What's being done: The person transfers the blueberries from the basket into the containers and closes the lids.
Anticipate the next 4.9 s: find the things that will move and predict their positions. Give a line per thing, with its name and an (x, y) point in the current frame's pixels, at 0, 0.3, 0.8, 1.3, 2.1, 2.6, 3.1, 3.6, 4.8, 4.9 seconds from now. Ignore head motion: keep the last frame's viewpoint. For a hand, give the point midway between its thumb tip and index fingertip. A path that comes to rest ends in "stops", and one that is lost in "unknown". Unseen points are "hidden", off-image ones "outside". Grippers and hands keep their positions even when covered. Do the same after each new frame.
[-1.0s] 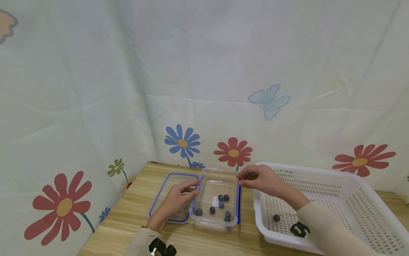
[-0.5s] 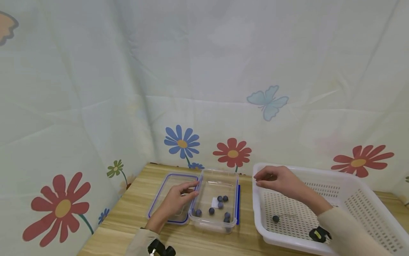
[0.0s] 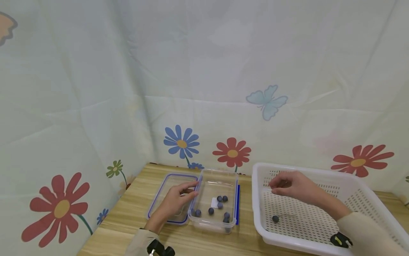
blueberry: (275, 219) (275, 219) (275, 219) (275, 218) (274, 214) (273, 196) (264, 184) (243, 181) (229, 203) (229, 203)
right hand: (264, 188) (265, 196) (268, 208) (269, 214) (269, 213) (267, 197) (258, 184) (239, 180) (226, 183) (226, 183)

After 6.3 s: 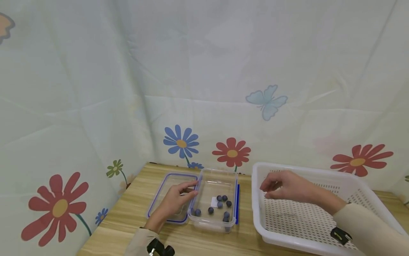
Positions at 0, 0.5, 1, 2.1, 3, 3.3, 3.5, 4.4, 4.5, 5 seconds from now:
blueberry: hidden hidden hidden hidden (269, 202) (268, 193) (265, 188) (233, 186) (230, 185) (225, 188)
right hand: (258, 192) (264, 204) (265, 218) (261, 228) (265, 202) (263, 194) (259, 189) (229, 186) (226, 186) (222, 188)

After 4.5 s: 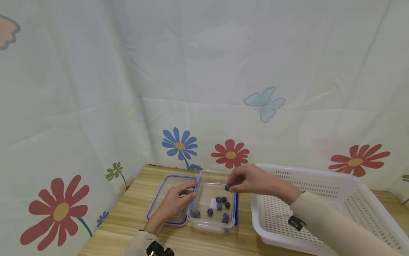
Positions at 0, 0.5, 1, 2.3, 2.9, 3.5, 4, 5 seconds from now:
blueberry: (228, 187) (223, 190) (203, 201) stops
clear plastic container with blue latches: (213, 202) (213, 202) (213, 202) (214, 203) (214, 202) (216, 203) (218, 203) (222, 204)
left hand: (193, 187) (194, 187) (194, 187) (195, 187) (194, 187) (196, 187) (198, 188) (185, 184)
right hand: (225, 187) (220, 189) (221, 189) (222, 180) (221, 173) (216, 170) (211, 170) (189, 168)

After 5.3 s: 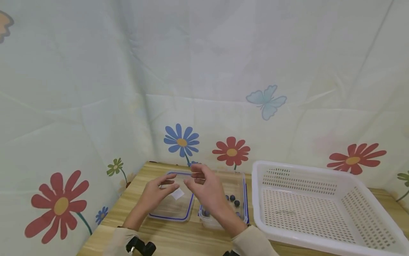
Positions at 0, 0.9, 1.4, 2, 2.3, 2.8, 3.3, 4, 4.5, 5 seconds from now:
clear plastic lid with blue seal: (174, 196) (174, 196) (173, 197) (168, 197) (166, 193) (169, 184) (182, 180) (200, 182) (209, 182) (218, 184)
left hand: (175, 178) (158, 188) (154, 191) (148, 191) (145, 188) (147, 178) (159, 176) (175, 177) (184, 177) (192, 177)
right hand: (184, 171) (178, 197) (179, 200) (177, 199) (176, 196) (183, 187) (199, 183) (218, 180) (225, 181) (235, 182)

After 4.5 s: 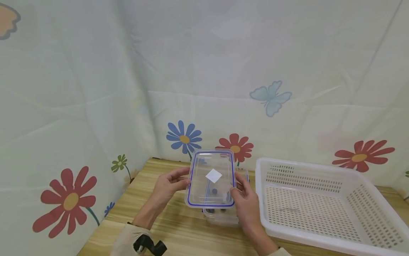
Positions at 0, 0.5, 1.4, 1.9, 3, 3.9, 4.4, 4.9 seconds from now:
clear plastic lid with blue seal: (212, 178) (221, 181) (223, 180) (222, 178) (225, 169) (228, 180) (227, 183) (227, 187)
left hand: (187, 174) (195, 174) (196, 172) (194, 169) (196, 165) (203, 168) (206, 172) (207, 177)
right hand: (228, 178) (238, 180) (243, 180) (242, 178) (243, 170) (241, 174) (238, 181) (236, 185)

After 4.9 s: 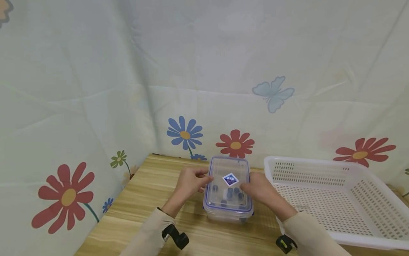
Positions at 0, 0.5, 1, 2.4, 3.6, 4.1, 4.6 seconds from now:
clear plastic lid with blue seal: (229, 183) (227, 187) (222, 188) (214, 189) stops
clear plastic container with blue latches: (229, 193) (227, 194) (222, 194) (214, 195) stops
left hand: (208, 174) (206, 176) (201, 177) (192, 178) stops
right hand: (238, 182) (237, 188) (231, 187) (233, 186) (230, 183) stops

